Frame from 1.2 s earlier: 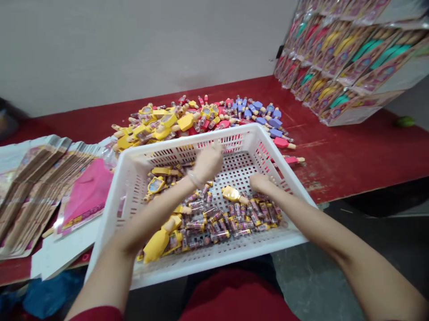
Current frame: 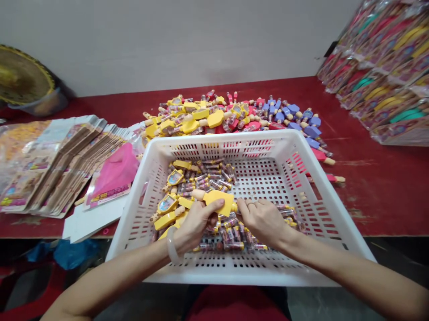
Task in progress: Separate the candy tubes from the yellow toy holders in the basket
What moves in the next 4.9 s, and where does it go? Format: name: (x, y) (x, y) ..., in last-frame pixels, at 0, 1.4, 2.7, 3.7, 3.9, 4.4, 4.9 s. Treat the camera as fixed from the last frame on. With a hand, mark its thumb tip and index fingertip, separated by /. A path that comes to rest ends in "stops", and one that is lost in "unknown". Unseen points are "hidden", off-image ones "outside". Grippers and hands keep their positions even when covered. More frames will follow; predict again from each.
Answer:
yellow popsicle-shaped toy holder: (219, 202) (216, 216) (223, 217) (188, 122) stops
yellow popsicle-shaped toy holder: hidden hidden hidden (192, 190) (213, 201) (223, 215) (224, 231)
clear candy tube with yellow cap: hidden hidden hidden hidden (233, 204) (242, 212) (243, 221)
left hand: (224, 200)/(219, 210) (220, 228)/(219, 219) (227, 231)/(225, 220) (196, 197)/(191, 182) (218, 207)/(218, 187) (226, 225)/(220, 217) (237, 239)/(231, 234)
right hand: (242, 207)/(242, 208) (236, 218)/(233, 211) (244, 214)/(244, 212) (231, 213)/(224, 200) (233, 213)/(227, 206) (240, 214)/(238, 211) (243, 211)/(244, 217)

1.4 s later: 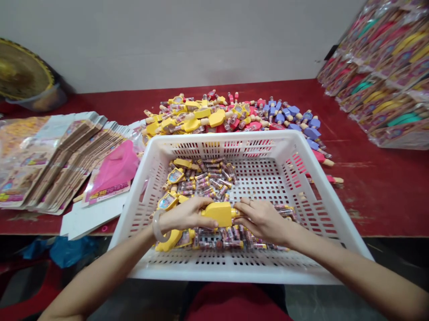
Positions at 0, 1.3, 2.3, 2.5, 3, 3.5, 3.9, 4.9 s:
yellow popsicle-shaped toy holder: (218, 214) (224, 216) (190, 120) stops
yellow popsicle-shaped toy holder: hidden hidden (192, 189) (214, 200) (224, 213) (225, 229) (231, 219) (224, 221)
clear candy tube with yellow cap: hidden hidden hidden (233, 203) (243, 211) (243, 219) (247, 217) (240, 219)
left hand: (221, 226)/(220, 217) (228, 229)/(226, 219) (196, 195)/(191, 181) (219, 206)/(219, 186) (227, 223)/(220, 215) (238, 236)/(232, 232) (234, 229)/(228, 216) (227, 233)/(224, 228)
right hand: (237, 217)/(234, 210) (244, 213)/(244, 211) (231, 212)/(224, 199) (233, 212)/(227, 205) (240, 213)/(238, 210) (244, 210)/(244, 216) (249, 217)/(247, 216) (242, 218)/(238, 215)

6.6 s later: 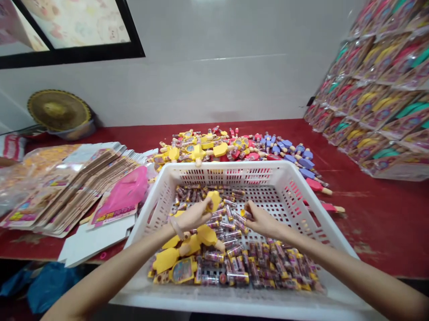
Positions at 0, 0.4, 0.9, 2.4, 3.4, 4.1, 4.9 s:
yellow popsicle-shaped toy holder: (212, 201) (228, 231) (231, 233) (240, 255) (232, 236) (231, 248) (234, 245)
clear candy tube with yellow cap: (247, 214) (248, 230) (248, 237) (246, 244) (250, 242) (248, 254) (251, 251)
left hand: (211, 214)/(212, 207) (226, 247)/(230, 224) (226, 245)/(227, 232) (236, 278)/(246, 244) (229, 252)/(230, 237) (238, 254)/(238, 266) (231, 258)/(230, 247)
right hand: (247, 220)/(244, 213) (247, 233)/(244, 230) (248, 239)/(245, 235) (243, 247)/(248, 250) (252, 242)/(248, 240) (249, 250)/(250, 253) (248, 255)/(250, 254)

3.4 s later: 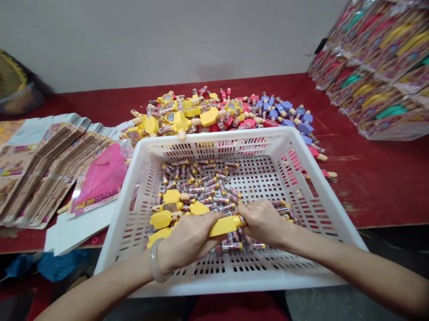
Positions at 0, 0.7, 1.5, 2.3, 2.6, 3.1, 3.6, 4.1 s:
yellow popsicle-shaped toy holder: (225, 226) (224, 239) (228, 228) (156, 120) stops
yellow popsicle-shaped toy holder: hidden hidden hidden hidden (177, 202) (210, 204) (216, 204) (227, 234)
clear candy tube with yellow cap: (245, 220) (242, 231) (245, 225) hidden hidden hidden hidden hidden
clear candy tube with yellow cap: hidden hidden hidden hidden (246, 195) (239, 197) (239, 205) (244, 226)
left hand: (223, 236)/(224, 220) (232, 240)/(233, 247) (225, 237)/(223, 226) (172, 199)/(183, 184) (178, 214)/(178, 200) (214, 206)/(217, 195) (221, 213)/(219, 204) (234, 230)/(227, 241)
right hand: (247, 220)/(242, 219) (243, 227)/(244, 230) (242, 229)/(243, 228) (239, 194)/(240, 193) (238, 203)/(241, 195) (238, 206)/(234, 196) (238, 208)/(236, 203) (244, 221)/(242, 225)

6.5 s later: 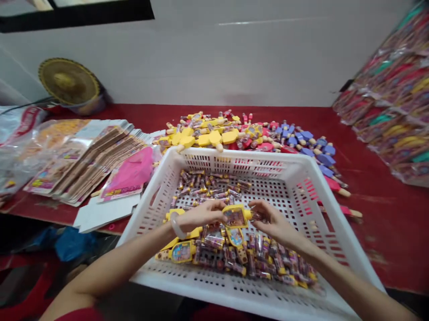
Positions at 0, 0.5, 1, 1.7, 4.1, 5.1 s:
yellow popsicle-shaped toy holder: (235, 216) (231, 219) (227, 235) (226, 252) (195, 130) (195, 130)
yellow popsicle-shaped toy holder: (235, 236) (235, 236) (235, 236) (235, 236) (238, 238) (224, 203)
clear candy tube with yellow cap: (257, 215) (253, 221) (248, 240) (247, 260) hidden hidden
left hand: (228, 223)/(227, 217) (229, 229)/(231, 216) (235, 256)/(232, 241) (236, 271)/(230, 264) (234, 235)/(247, 229) (231, 206)/(231, 210)
right hand: (252, 222)/(248, 210) (250, 226)/(244, 216) (248, 247)/(242, 236) (246, 268)/(239, 253) unknown

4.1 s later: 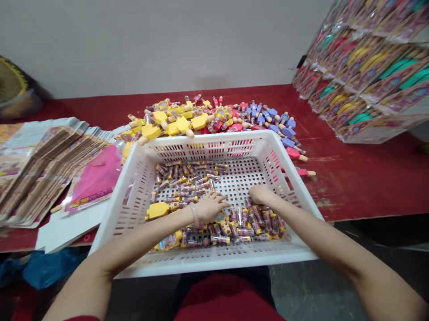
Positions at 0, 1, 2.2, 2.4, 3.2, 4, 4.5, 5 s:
yellow popsicle-shaped toy holder: (220, 215) (198, 185) (217, 196) (216, 208) (216, 223) (216, 208) (206, 157) (199, 123)
clear candy tube with yellow cap: hidden (220, 190) (237, 198) (234, 204) (231, 219) (231, 209) hidden hidden
left hand: (216, 213)/(227, 205) (204, 186)/(205, 190) (210, 209)/(212, 194) (211, 221)/(212, 202) (221, 214)/(218, 230) (200, 201)/(212, 192) unknown

